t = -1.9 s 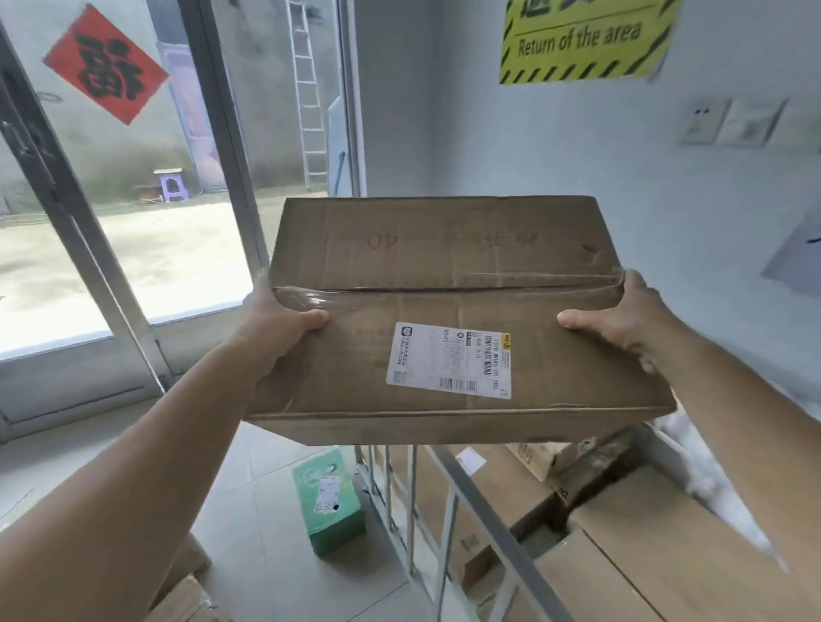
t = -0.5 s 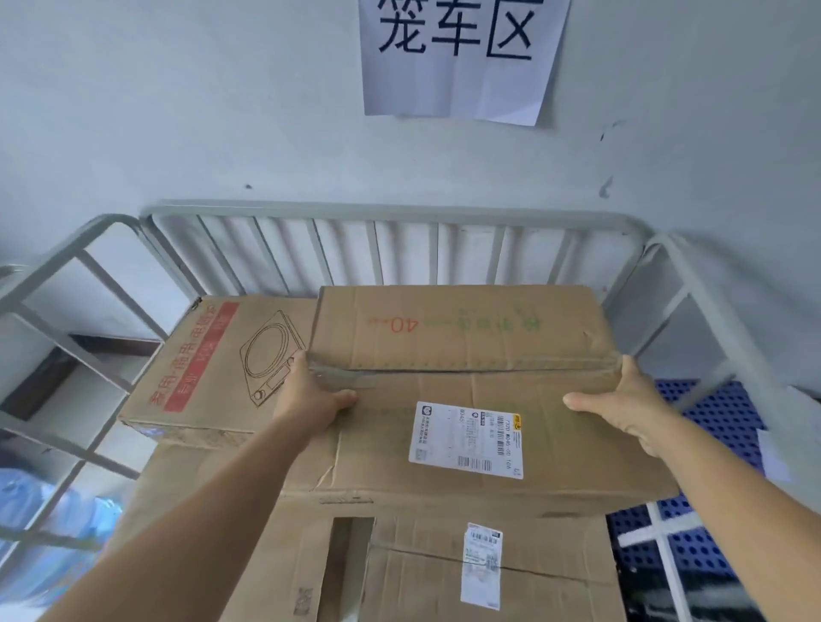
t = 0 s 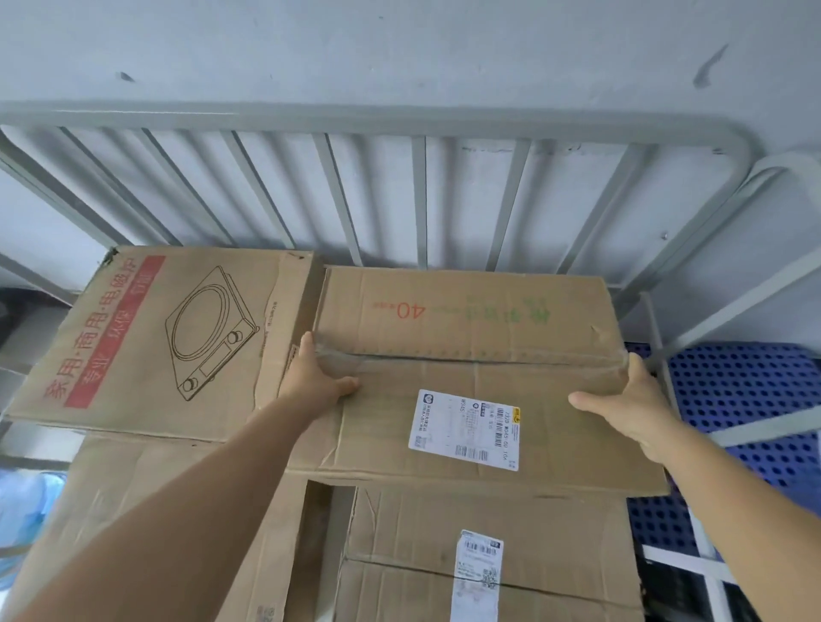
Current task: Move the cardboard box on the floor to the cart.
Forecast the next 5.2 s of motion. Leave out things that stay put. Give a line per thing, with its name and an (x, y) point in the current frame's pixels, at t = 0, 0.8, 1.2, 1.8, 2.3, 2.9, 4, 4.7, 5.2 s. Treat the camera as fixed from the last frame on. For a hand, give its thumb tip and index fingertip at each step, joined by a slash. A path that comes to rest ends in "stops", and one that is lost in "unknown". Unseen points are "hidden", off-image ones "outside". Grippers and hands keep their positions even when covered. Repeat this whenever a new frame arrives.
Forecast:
cardboard box with red 40 and green print: (472, 378) (468, 354) (462, 382) stops
left hand: (357, 381)/(305, 332) (370, 369)/(335, 320) (357, 405)/(317, 342) outside unknown
right hand: (568, 395)/(630, 351) (549, 382)/(607, 339) (496, 426)/(541, 348) outside unknown

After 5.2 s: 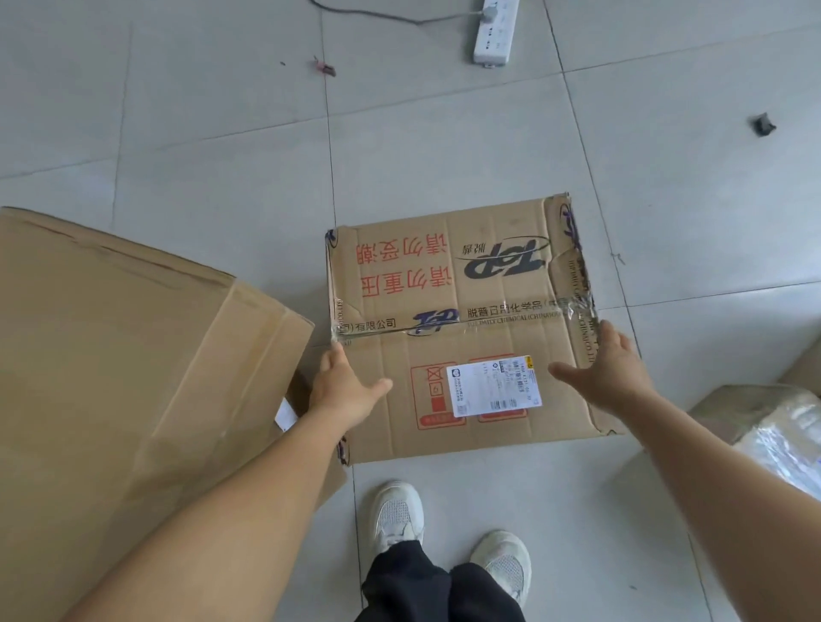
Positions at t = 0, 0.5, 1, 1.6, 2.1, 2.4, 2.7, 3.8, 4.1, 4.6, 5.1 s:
cardboard box with TOP logo: (462, 327) (460, 327) (551, 315) hidden hidden hidden hidden hidden hidden hidden hidden
left hand: (388, 376)/(331, 338) (385, 371)/(322, 330) (429, 350)/(355, 280) unknown
right hand: (546, 367)/(603, 321) (537, 362)/(599, 317) (657, 383)/(764, 334) unknown

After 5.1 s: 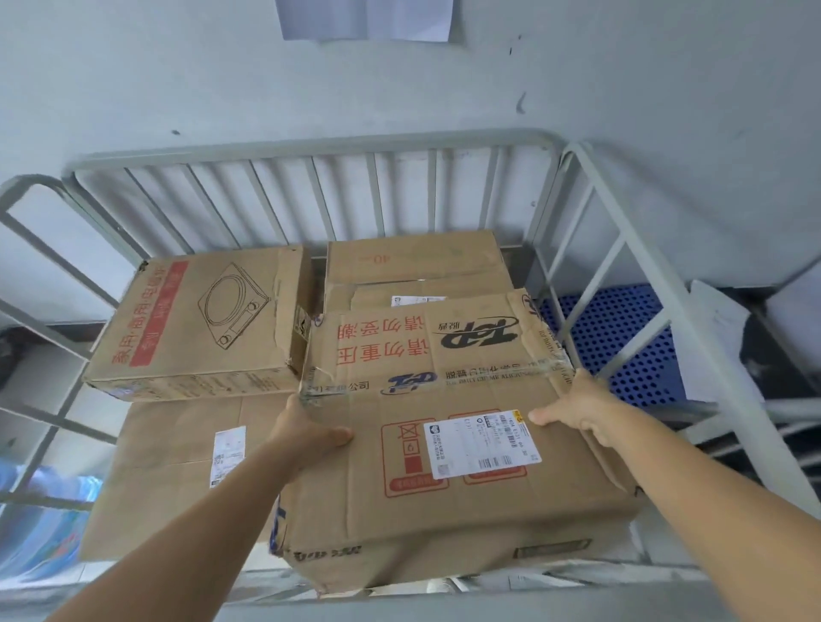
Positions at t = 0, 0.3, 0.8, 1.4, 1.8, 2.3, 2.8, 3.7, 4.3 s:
cardboard box with TOP logo: (443, 430) (455, 423) (446, 427) (446, 449) (446, 449) (446, 449) hidden hidden hidden
left hand: (354, 433)/(316, 403) (379, 445)/(340, 409) (380, 463)/(343, 425) (372, 447)/(350, 396) (291, 530)/(239, 450) outside unknown
right hand: (526, 416)/(580, 371) (530, 433)/(578, 395) (514, 448)/(557, 418) (463, 452)/(481, 378) (394, 515)/(401, 407) outside/(87, 562) outside unknown

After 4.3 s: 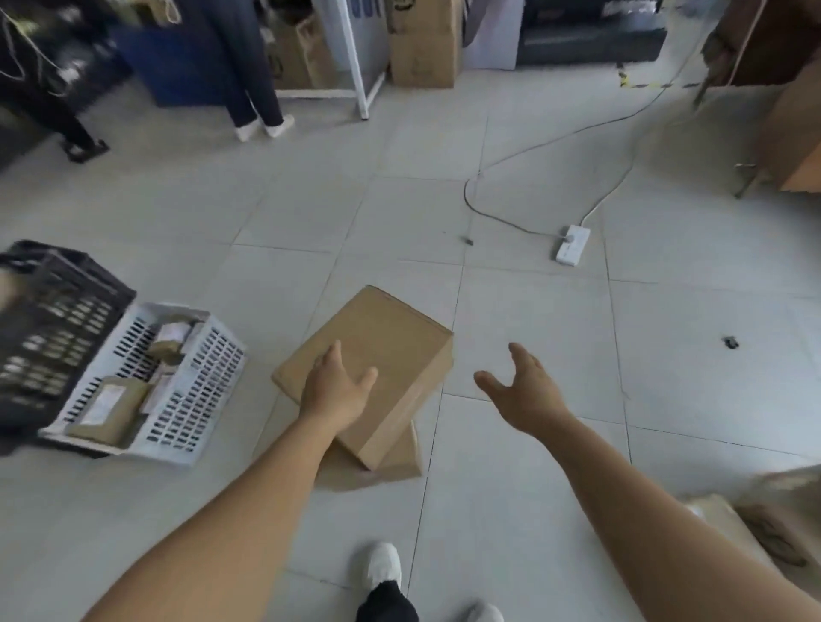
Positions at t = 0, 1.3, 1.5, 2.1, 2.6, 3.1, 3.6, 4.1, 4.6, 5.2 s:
plain cardboard box: (369, 369) (356, 356) (359, 356) (367, 302) (408, 269) (590, 324) hidden hidden hidden hidden
left hand: (372, 364)/(332, 335) (334, 401)/(285, 402) (334, 398)/(286, 398) (322, 332)/(276, 316) (345, 271)/(303, 230) (489, 278)/(454, 203) outside unknown
right hand: (478, 370)/(515, 341) (399, 341)/(413, 309) (402, 340)/(415, 312) (421, 301)/(451, 271) (488, 287)/(562, 259) (734, 387)/outside unknown

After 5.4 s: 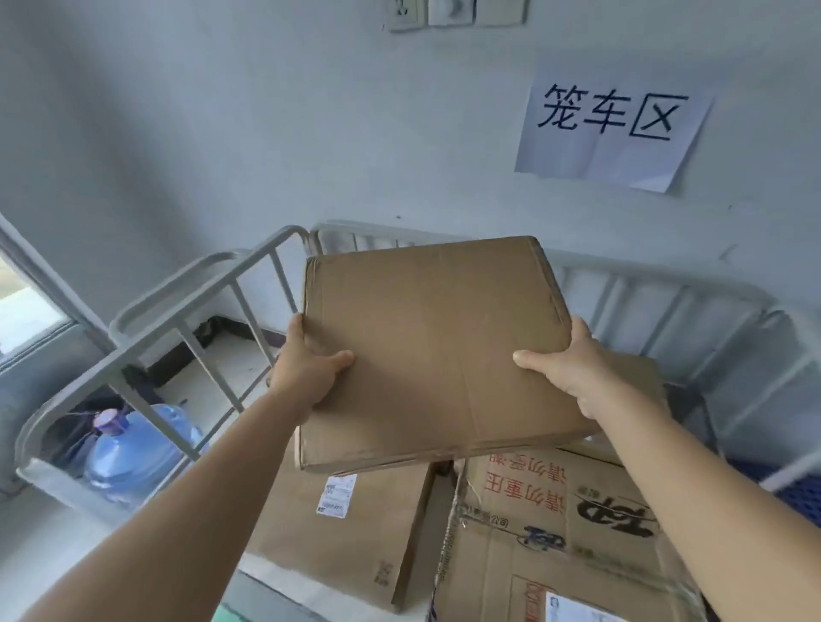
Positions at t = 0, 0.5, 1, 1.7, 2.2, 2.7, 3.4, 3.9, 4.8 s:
plain cardboard box: (436, 353) (570, 456) (600, 494) (606, 550) outside stops
left hand: (351, 349)/(298, 308) (490, 426)/(456, 381) (514, 469)/(476, 416) (511, 530)/(470, 467) (492, 600)/(446, 514) outside unknown
right hand: (507, 353)/(563, 321) (634, 472)/(705, 469) (676, 532)/(737, 518) (673, 579)/(747, 544) outside/(642, 523) outside unknown

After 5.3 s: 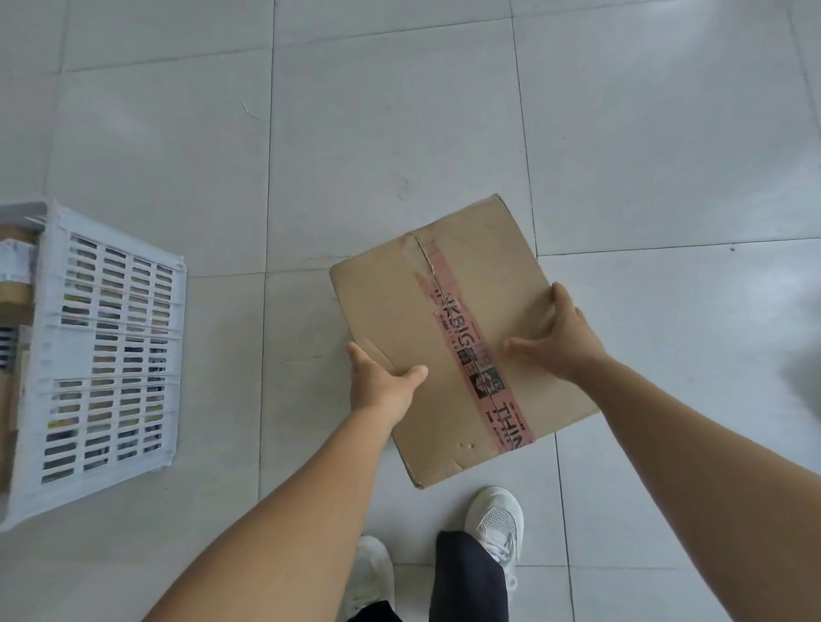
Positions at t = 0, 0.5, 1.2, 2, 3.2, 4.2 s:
cardboard box with pink printed tape: (462, 340) (470, 326) (686, 223) hidden hidden hidden
left hand: (422, 364)/(344, 342) (419, 351)/(336, 312) unknown
right hand: (503, 343)/(554, 283) (523, 335)/(583, 277) unknown

